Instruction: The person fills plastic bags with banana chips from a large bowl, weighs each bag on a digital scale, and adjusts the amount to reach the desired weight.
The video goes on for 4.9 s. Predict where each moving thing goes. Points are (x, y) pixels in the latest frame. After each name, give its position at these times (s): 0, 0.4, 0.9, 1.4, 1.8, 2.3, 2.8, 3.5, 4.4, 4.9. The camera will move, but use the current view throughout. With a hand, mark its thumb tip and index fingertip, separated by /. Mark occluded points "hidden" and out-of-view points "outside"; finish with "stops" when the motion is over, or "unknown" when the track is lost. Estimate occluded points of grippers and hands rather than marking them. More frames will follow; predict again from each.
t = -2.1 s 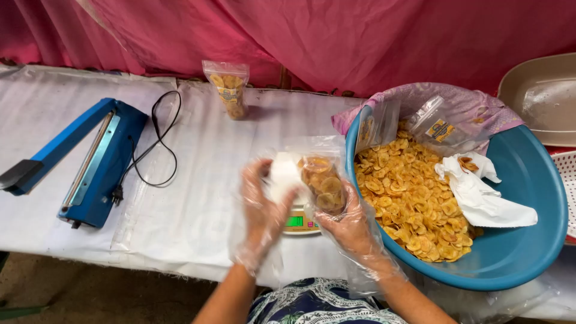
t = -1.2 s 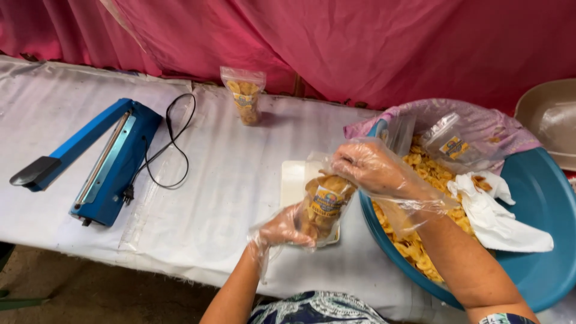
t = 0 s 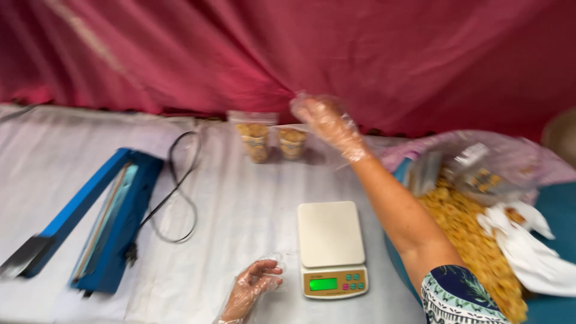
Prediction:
clear zip bag with yellow label: (423, 173) (423, 173) (423, 173) (475, 216) (471, 227) (472, 265) (458, 267) (457, 273) (454, 277) (444, 264)
left hand: (272, 278)/(274, 265) (276, 256)/(275, 257) (402, 244)/(388, 215) (500, 219)/(497, 219) (455, 220)/(450, 220) (500, 289)/(497, 290) (511, 310)/(496, 308) (498, 300)/(492, 303) (492, 300)/(485, 302) (480, 296)/(466, 283)
right hand: (297, 134)/(299, 127) (438, 134)/(438, 131) (466, 171)/(487, 149) (521, 212)/(528, 193) (552, 230)/(563, 220) (516, 298)/(515, 281) (514, 302)/(499, 296) (505, 303)/(490, 299) (503, 310)/(491, 302) (487, 302)/(478, 290)

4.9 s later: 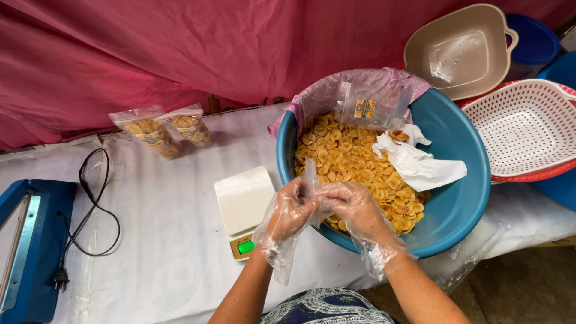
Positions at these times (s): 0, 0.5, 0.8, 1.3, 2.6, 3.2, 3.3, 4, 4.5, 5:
clear zip bag with yellow label: (312, 188) (310, 187) (307, 190) (309, 185) (309, 185) (308, 184) (312, 181) (298, 188) (304, 191) (304, 190)
left hand: (322, 198)/(315, 194) (304, 202)/(308, 202) (313, 206)/(315, 207) (318, 207)/(311, 213) (316, 209)/(313, 211) (315, 204)/(310, 209) (316, 210)/(309, 208) (293, 205)/(297, 207) (296, 208)/(293, 214) (301, 205)/(293, 211)
right hand: (327, 200)/(320, 195) (317, 203)/(315, 193) (319, 204)/(311, 201) (317, 196)/(316, 203) (319, 197)/(312, 201) (314, 199)/(305, 201) (314, 198)/(305, 199) (303, 209)/(299, 196) (300, 204)/(295, 202) (301, 200)/(297, 206)

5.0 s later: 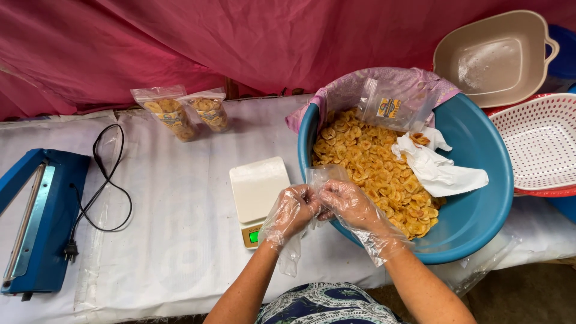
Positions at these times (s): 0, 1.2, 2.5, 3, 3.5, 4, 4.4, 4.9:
clear zip bag with yellow label: (324, 184) (320, 186) (368, 202) (369, 199) (357, 180) (355, 192) stops
left hand: (321, 198)/(311, 204) (317, 195)/(318, 202) (342, 193)/(348, 194) (350, 193)/(345, 197) (357, 191)/(352, 192) (356, 194)/(348, 194) (360, 196)/(349, 197) (356, 199)/(344, 198)
right hand: (321, 194)/(316, 199) (324, 192)/(320, 199) (360, 179)/(356, 175) (363, 174)/(366, 161) (355, 185)/(351, 184) (355, 188)/(351, 187) stops

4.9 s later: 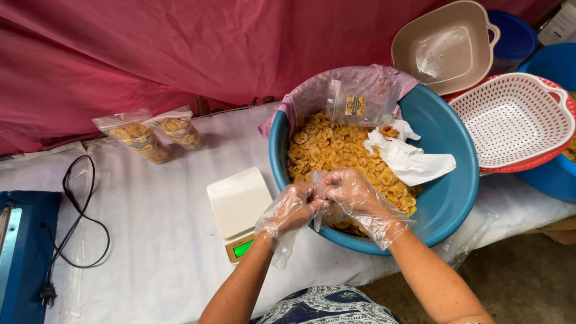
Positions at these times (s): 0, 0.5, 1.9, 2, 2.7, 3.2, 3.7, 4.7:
clear zip bag with yellow label: (327, 200) (328, 200) (345, 164) (343, 160) (345, 152) (342, 150) (345, 149) (338, 152)
left hand: (329, 204)/(318, 204) (321, 197)/(319, 205) (330, 179)/(335, 176) (328, 175)/(329, 170) (326, 170)/(327, 168) (334, 176)/(331, 175) (331, 172)/(330, 169) (327, 167)/(323, 163)
right hand: (328, 194)/(323, 194) (329, 192)/(326, 194) (341, 173)/(340, 181) (341, 170)/(342, 175) (338, 165)/(338, 169) (337, 167)/(330, 170) (339, 162)/(336, 160) (355, 165)/(358, 163)

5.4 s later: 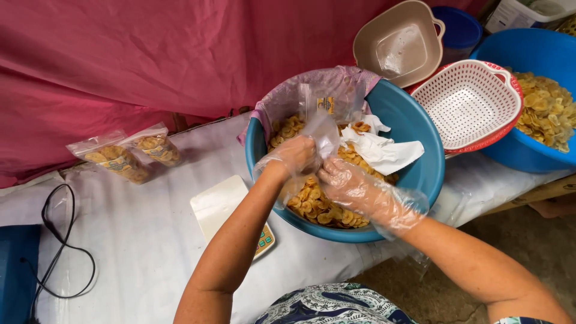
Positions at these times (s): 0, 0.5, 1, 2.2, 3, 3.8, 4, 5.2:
clear zip bag with yellow label: (322, 140) (325, 175) (318, 177) (320, 162) (288, 140) (293, 142) (301, 144) (319, 153)
handful of banana chips: hidden hidden hidden hidden hidden (321, 177) (337, 170) (347, 151)
left hand: (311, 158)/(305, 157) (322, 169)/(318, 163) (333, 179)/(366, 152) (322, 194)/(321, 123) (309, 153)/(281, 120) (306, 156)/(286, 123) (309, 161)/(294, 123) (322, 169)/(313, 132)
right hand: (332, 184)/(323, 176) (319, 184)/(326, 183) (341, 155)/(327, 155) (335, 173)/(337, 169) (330, 171)/(330, 155) (320, 192)/(314, 175) (331, 174)/(329, 161) (346, 150)/(344, 140)

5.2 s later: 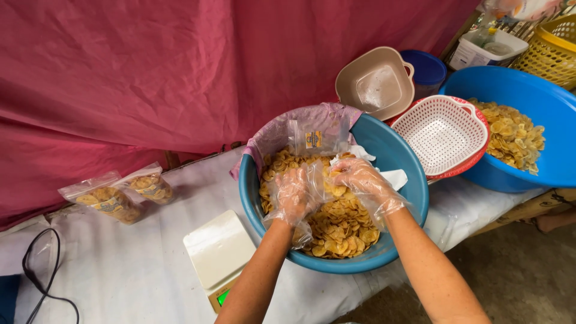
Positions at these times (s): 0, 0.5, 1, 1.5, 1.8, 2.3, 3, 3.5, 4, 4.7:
clear zip bag with yellow label: (311, 184) (311, 183) (312, 183) (303, 175) (291, 177) (291, 179) (314, 177) (315, 181) (317, 182) (312, 178)
handful of banana chips: (337, 181) (330, 170) (324, 172) hidden hidden hidden hidden hidden hidden hidden
handful of banana chips: hidden hidden hidden hidden hidden (326, 220) (359, 173) (338, 177) (332, 175) hidden
left hand: (314, 199)/(303, 165) (313, 203)/(303, 166) (322, 201)/(303, 164) (291, 155)/(301, 157) (300, 177)/(291, 151) (300, 177)/(284, 154) (315, 191)/(309, 156) (316, 199)/(309, 159) (326, 202)/(308, 160) (322, 195)/(305, 160)
right hand: (336, 180)/(333, 171) (332, 171)/(328, 162) (329, 171)/(327, 161) (326, 162)/(323, 154) (350, 239)/(335, 206) (329, 239)/(319, 216) (359, 166)/(352, 161) (341, 164)/(336, 161) (331, 174)/(330, 164) (323, 165)/(320, 153)

